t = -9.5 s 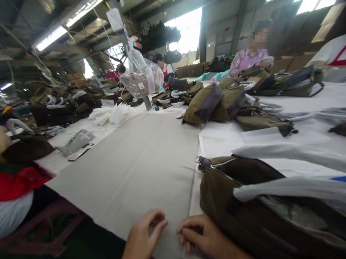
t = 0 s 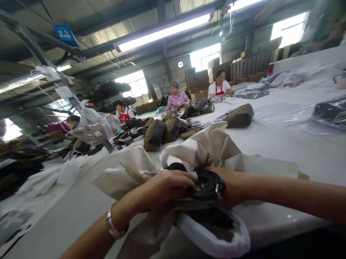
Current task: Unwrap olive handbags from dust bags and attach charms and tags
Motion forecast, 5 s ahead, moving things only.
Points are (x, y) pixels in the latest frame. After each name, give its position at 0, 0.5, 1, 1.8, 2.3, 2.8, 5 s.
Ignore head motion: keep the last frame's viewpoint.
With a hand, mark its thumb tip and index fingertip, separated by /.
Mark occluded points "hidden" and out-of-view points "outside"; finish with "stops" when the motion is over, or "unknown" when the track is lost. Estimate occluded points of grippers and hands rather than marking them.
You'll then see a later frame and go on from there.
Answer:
olive handbag with white-wrapped handles: (208, 227) (208, 227) (208, 227) (208, 227) (208, 227) (208, 227) (180, 198)
large beige stuffing paper sheet: (173, 173) (186, 171) (176, 179) (194, 180) (176, 175) (186, 167) hidden
coiled black strap: (204, 187) (186, 172) (183, 171) (179, 169) hidden hidden hidden
right hand: (210, 203)/(201, 197) (219, 176)/(204, 173) (193, 173)/(191, 171) (195, 166)/(186, 155) (186, 191)/(166, 177) (184, 193)/(164, 174) unknown

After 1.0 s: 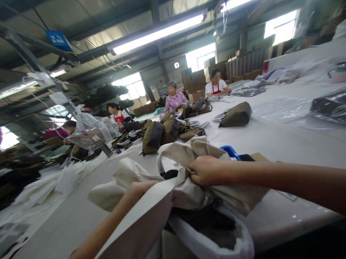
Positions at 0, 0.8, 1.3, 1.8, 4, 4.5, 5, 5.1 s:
olive handbag with white-wrapped handles: (203, 229) (203, 229) (203, 229) (203, 229) (180, 204) (176, 200) (175, 204) (175, 199)
large beige stuffing paper sheet: (176, 183) (195, 183) (176, 179) (185, 171) hidden hidden hidden (165, 159)
right hand: (194, 176)/(192, 174) (195, 169)/(185, 157) (187, 196)/(166, 182) (184, 198)/(163, 179) unknown

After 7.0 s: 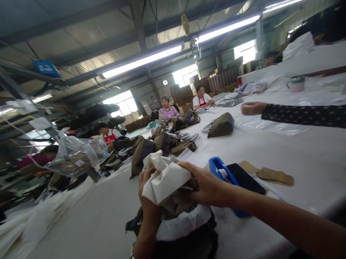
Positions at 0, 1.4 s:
olive handbag with white-wrapped handles: (176, 234) (176, 221)
large beige stuffing paper sheet: (167, 183) (194, 187)
right hand: (182, 201)/(174, 165) (202, 202)/(199, 206)

